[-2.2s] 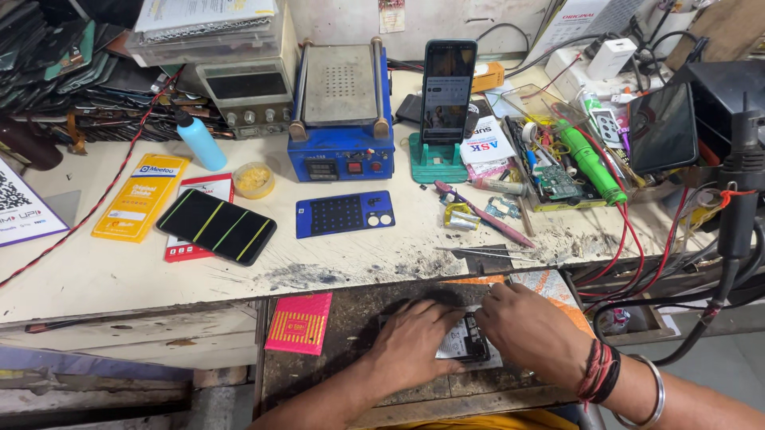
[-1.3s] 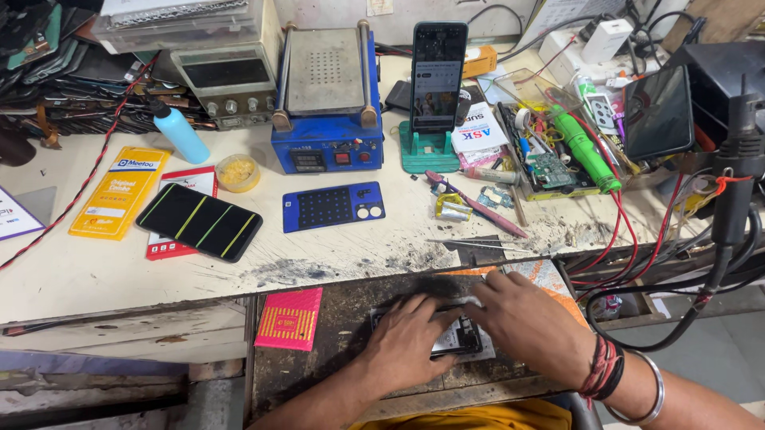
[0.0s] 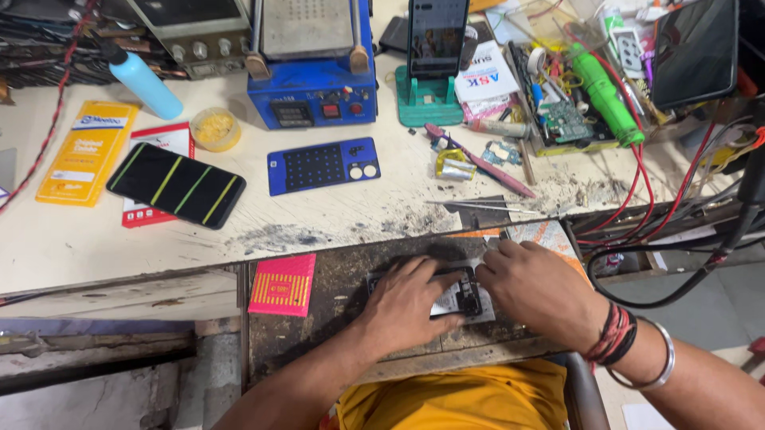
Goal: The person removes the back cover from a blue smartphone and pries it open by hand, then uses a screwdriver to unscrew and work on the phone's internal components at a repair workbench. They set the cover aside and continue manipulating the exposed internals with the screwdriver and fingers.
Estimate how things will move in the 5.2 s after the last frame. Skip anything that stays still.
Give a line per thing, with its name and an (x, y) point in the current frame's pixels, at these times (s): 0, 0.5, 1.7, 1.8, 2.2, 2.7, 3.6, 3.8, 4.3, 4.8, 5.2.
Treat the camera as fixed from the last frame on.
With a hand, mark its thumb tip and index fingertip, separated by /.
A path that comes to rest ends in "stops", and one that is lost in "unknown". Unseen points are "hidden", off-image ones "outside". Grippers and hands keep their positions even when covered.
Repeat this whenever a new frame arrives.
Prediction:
slim metal precision screwdriver: (469, 264) (472, 266) (529, 268) (526, 268) (509, 284) (508, 284) (518, 283) (515, 284) (510, 287) (488, 280) (485, 283)
left hand: (458, 323)/(455, 273) (460, 301)/(456, 266) (459, 293)/(457, 277) (455, 294)/(455, 277) (454, 298)/(453, 284) (455, 299)/(455, 286) (458, 288)/(452, 283) (458, 288)/(452, 281) (452, 285)/(450, 280) stops
right hand: (501, 298)/(487, 282) (504, 302)/(485, 291) (527, 276)/(537, 260) (527, 274)/(540, 261) (511, 285)/(527, 275) (510, 285)/(523, 275) (519, 285)/(541, 275) (515, 286)/(536, 276) (506, 287)/(529, 278) (482, 287)/(498, 268) (479, 288)/(494, 269)

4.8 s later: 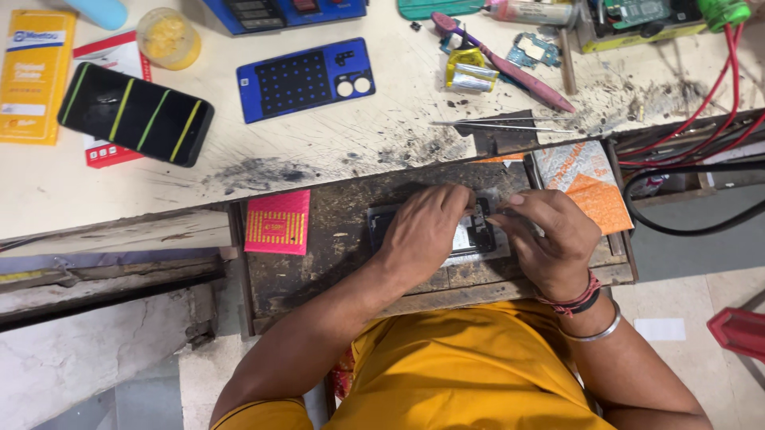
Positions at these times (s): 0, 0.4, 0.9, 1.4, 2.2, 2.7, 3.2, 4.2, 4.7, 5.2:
slim metal precision screwdriver: (504, 208) (501, 212) (504, 209) (503, 208) (507, 209) (501, 216) (514, 210) (534, 213) (552, 208) (553, 206)
left hand: (459, 207)/(460, 204) (465, 207)/(463, 199) (333, 85)/(320, 61) (333, 82)/(331, 61) (469, 259)/(473, 217) (473, 258)/(474, 222) (474, 257)/(475, 219) (481, 233)/(478, 212) (469, 219)/(479, 209) (465, 217)/(472, 210)
right hand: (498, 215)/(518, 196) (494, 217)/(512, 196) (507, 206)/(515, 194) (503, 209)/(511, 191) (516, 210)/(520, 192) (505, 219)/(517, 209) (528, 206)/(526, 189) (543, 213)/(565, 190) (558, 213)/(591, 188) (559, 208)/(591, 182)

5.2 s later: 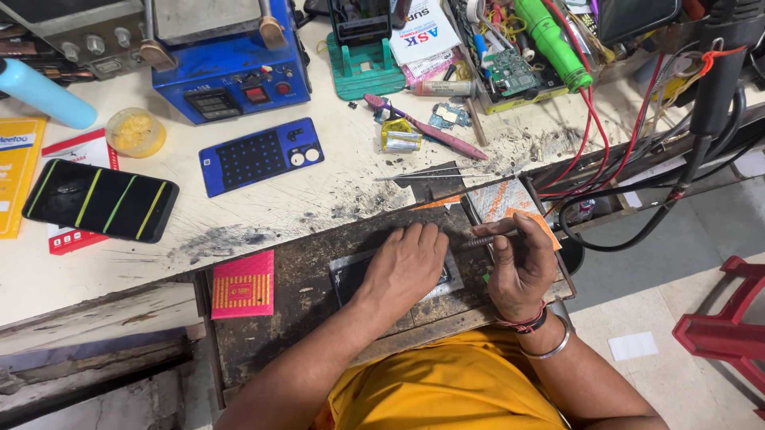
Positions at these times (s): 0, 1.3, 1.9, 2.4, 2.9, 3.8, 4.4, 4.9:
slim metal precision screwdriver: (491, 239) (496, 236) (490, 233) (487, 235) (488, 241) (469, 234) (455, 236) (440, 236)
left hand: (421, 260)/(426, 252) (431, 249)/(432, 244) (281, 149)/(283, 142) (280, 157)/(287, 143) (404, 282)/(396, 241) (412, 311)/(408, 245) stops
right hand: (497, 241)/(516, 215) (503, 235)/(524, 211) (500, 232)/(517, 211) (496, 232)/(514, 207) (495, 238)/(516, 215) (470, 234)/(489, 216) (459, 229)/(457, 215) (441, 238)/(436, 223)

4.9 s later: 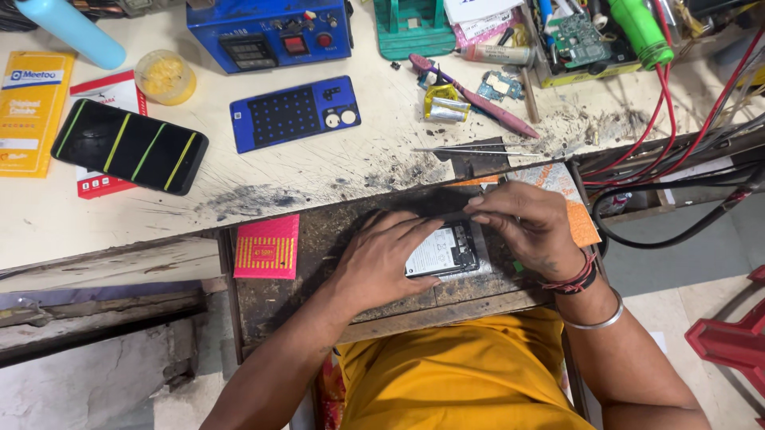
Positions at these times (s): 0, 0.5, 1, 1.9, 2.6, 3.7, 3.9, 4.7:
slim metal precision screwdriver: (476, 215) (481, 208) (475, 214) (477, 213) (480, 212) (484, 217) (488, 208) (514, 194)
left hand: (433, 284)/(437, 220) (433, 281)/(434, 217) (432, 280)/(433, 216) (432, 280)/(433, 217) (432, 281)/(434, 217) (432, 283)/(436, 222) (435, 284)/(438, 221) (459, 230)/(458, 221)
right hand: (476, 217)/(474, 200) (481, 212)/(473, 195) (469, 224)/(468, 205) (473, 226)/(474, 212) (481, 214)/(476, 199) (482, 220)/(484, 198) (485, 211)/(490, 177) (520, 193)/(543, 163)

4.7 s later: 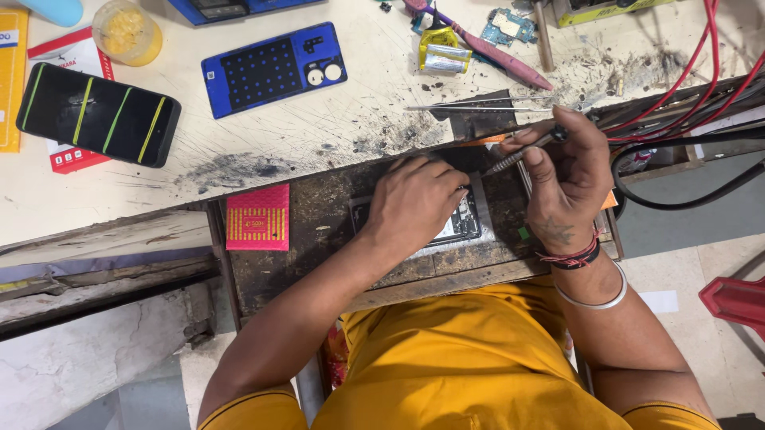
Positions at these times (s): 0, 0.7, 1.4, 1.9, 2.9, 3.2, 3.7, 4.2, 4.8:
slim metal precision screwdriver: (521, 153) (543, 140) (541, 138) (537, 140) (528, 150) (504, 169) (487, 178) (471, 186) (468, 183)
left hand: (461, 193)/(461, 183) (454, 185)/(455, 177) (301, 65)/(301, 54) (293, 84)/(300, 52) (391, 186)/(393, 162) (422, 264)/(427, 195) (423, 264)/(429, 195) (423, 263)/(428, 196) (421, 257)/(427, 192)
right hand: (528, 151)/(557, 116) (554, 136)/(582, 112) (555, 132)/(581, 109) (549, 134)/(577, 110) (536, 142)/(567, 115) (508, 163)/(530, 139) (491, 172)/(510, 153) (472, 192)/(475, 179) (471, 184)/(469, 175)

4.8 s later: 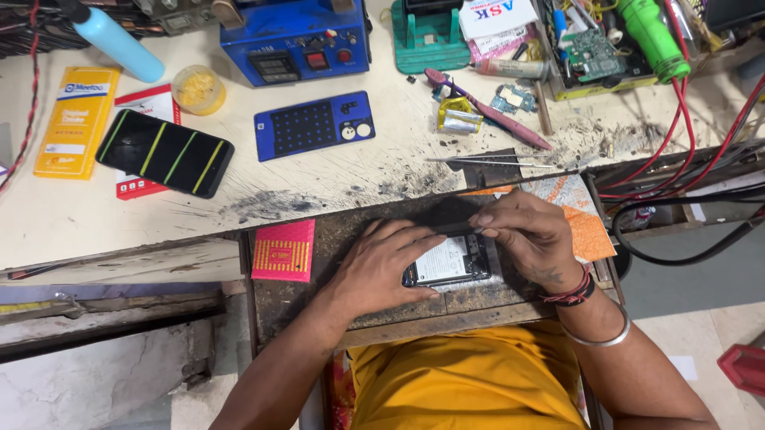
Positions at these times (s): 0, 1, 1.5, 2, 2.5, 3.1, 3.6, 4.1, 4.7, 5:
slim metal precision screwdriver: (479, 229) (486, 223) (483, 224) (481, 223) (482, 223) (483, 227) (483, 224) (484, 228) (506, 219) (519, 213)
left hand: (433, 299)/(441, 237) (433, 298)/(441, 234) (432, 297)/(440, 236) (432, 298)/(440, 238) (432, 296)/(441, 236) (431, 297)/(440, 238) (432, 297)/(441, 236) (434, 299)/(442, 238) (457, 262)/(455, 234) (452, 241)/(458, 237)
right hand: (482, 231)/(481, 222) (489, 223)/(482, 212) (488, 232)/(485, 224) (487, 233)/(482, 226) (496, 223)/(485, 212) (482, 235)/(485, 219) (488, 223)/(486, 202) (489, 229)/(488, 210) (513, 218)/(527, 186) (525, 212)/(543, 184)

